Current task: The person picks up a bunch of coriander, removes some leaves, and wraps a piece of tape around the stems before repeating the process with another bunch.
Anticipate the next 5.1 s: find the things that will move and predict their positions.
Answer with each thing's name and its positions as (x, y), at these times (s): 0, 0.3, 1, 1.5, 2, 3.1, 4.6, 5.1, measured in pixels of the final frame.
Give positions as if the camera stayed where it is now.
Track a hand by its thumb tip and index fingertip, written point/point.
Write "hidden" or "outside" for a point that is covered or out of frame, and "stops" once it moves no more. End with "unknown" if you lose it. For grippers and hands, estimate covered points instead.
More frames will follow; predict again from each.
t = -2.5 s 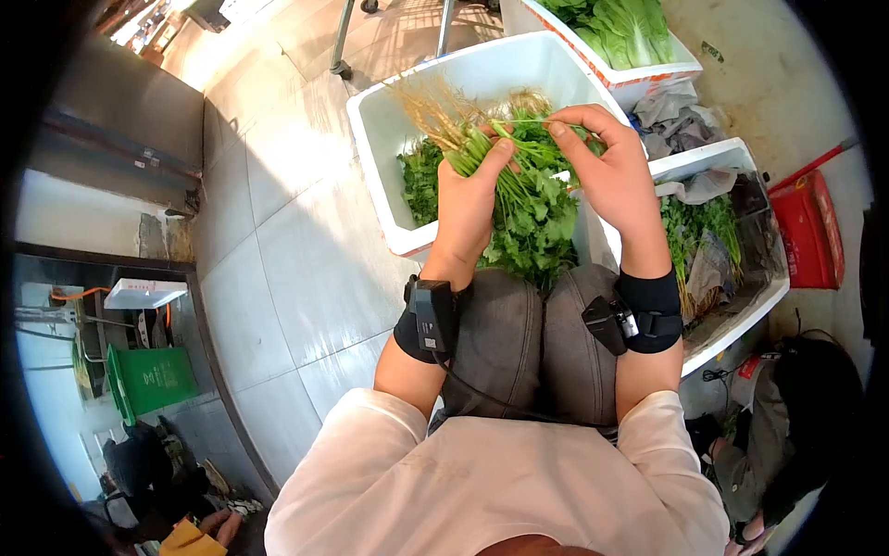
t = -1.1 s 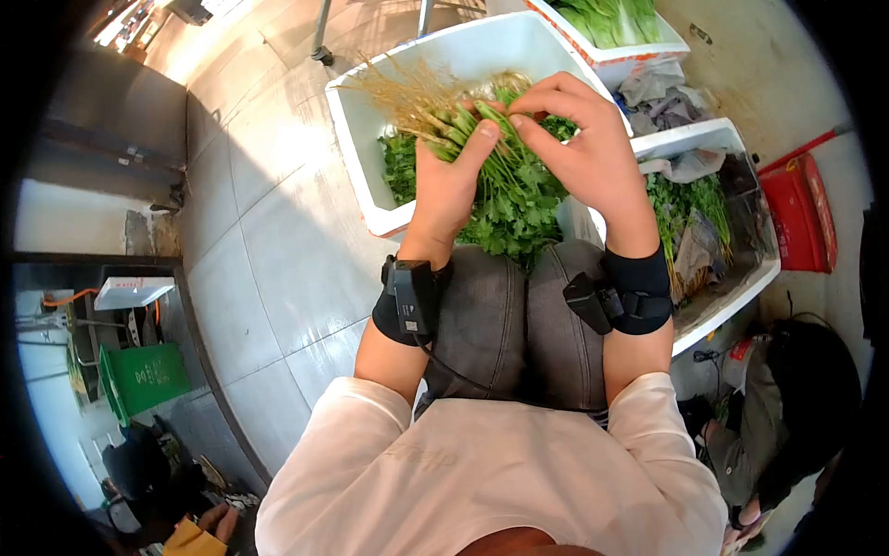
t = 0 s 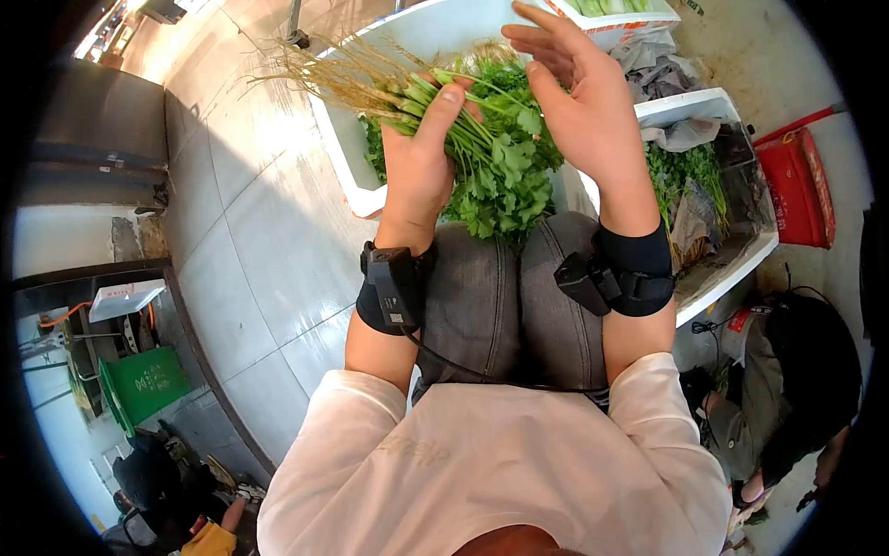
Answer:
bunch of coriander with roots: (465, 128) (457, 135) (453, 134) (459, 132) (447, 126) (464, 134) (487, 138) (467, 128)
left hand: (451, 84)/(452, 74) (438, 78)/(446, 71) (422, 71)/(435, 56) (459, 78)/(446, 53) (422, 70)/(420, 59) (475, 90)/(459, 77) (517, 118)/(512, 106) (466, 76)/(450, 70)
right hand: (539, 63)/(530, 11) (484, 101)/(477, 80) (478, 99)/(472, 82) (479, 100)/(473, 81) (496, 72)/(486, 61) (502, 73)/(501, 68) (517, 58)/(513, 38) (572, 77)/(565, 38)

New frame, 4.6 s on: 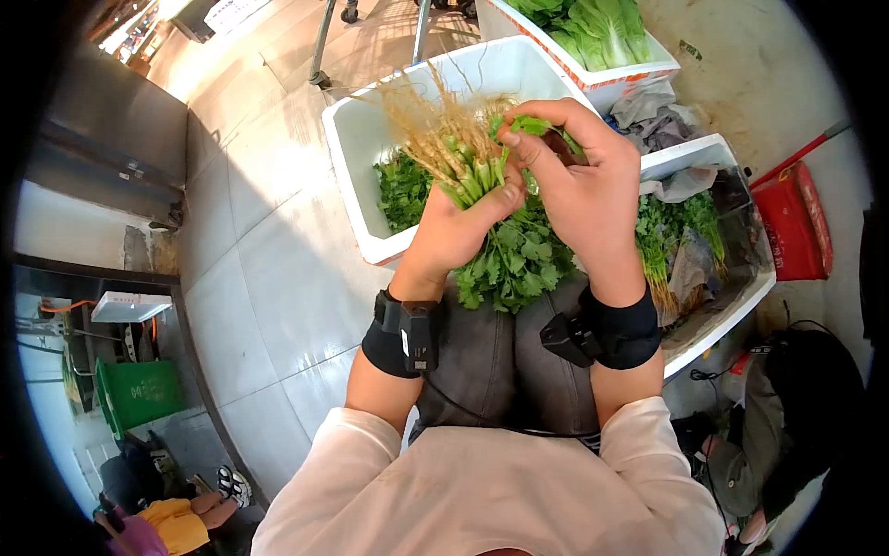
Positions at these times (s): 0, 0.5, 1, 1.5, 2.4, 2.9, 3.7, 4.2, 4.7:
bunch of coriander with roots: (489, 202) (472, 190) (461, 171) (484, 187) (457, 157) (481, 184) (505, 211) (491, 209) (480, 218)
roll of white tape: hidden hidden hidden hidden (579, 164) (566, 165) (586, 180) (569, 180) (534, 195)
left hand: (516, 183)/(512, 172) (473, 143)/(460, 136) (463, 133)/(444, 130) (485, 141)/(494, 128) (440, 120)/(447, 125) (509, 155)/(496, 149) (541, 191)/(532, 172) (529, 198)/(518, 165) (507, 182)/(502, 184)
right hand: (517, 131)/(514, 112) (567, 142)/(563, 105) (473, 190)/(471, 143) (487, 185)/(481, 149) (588, 162)/(585, 135) (574, 172)/(575, 159) (574, 209)/(589, 186) (567, 201)/(582, 179) (538, 190)/(553, 186)

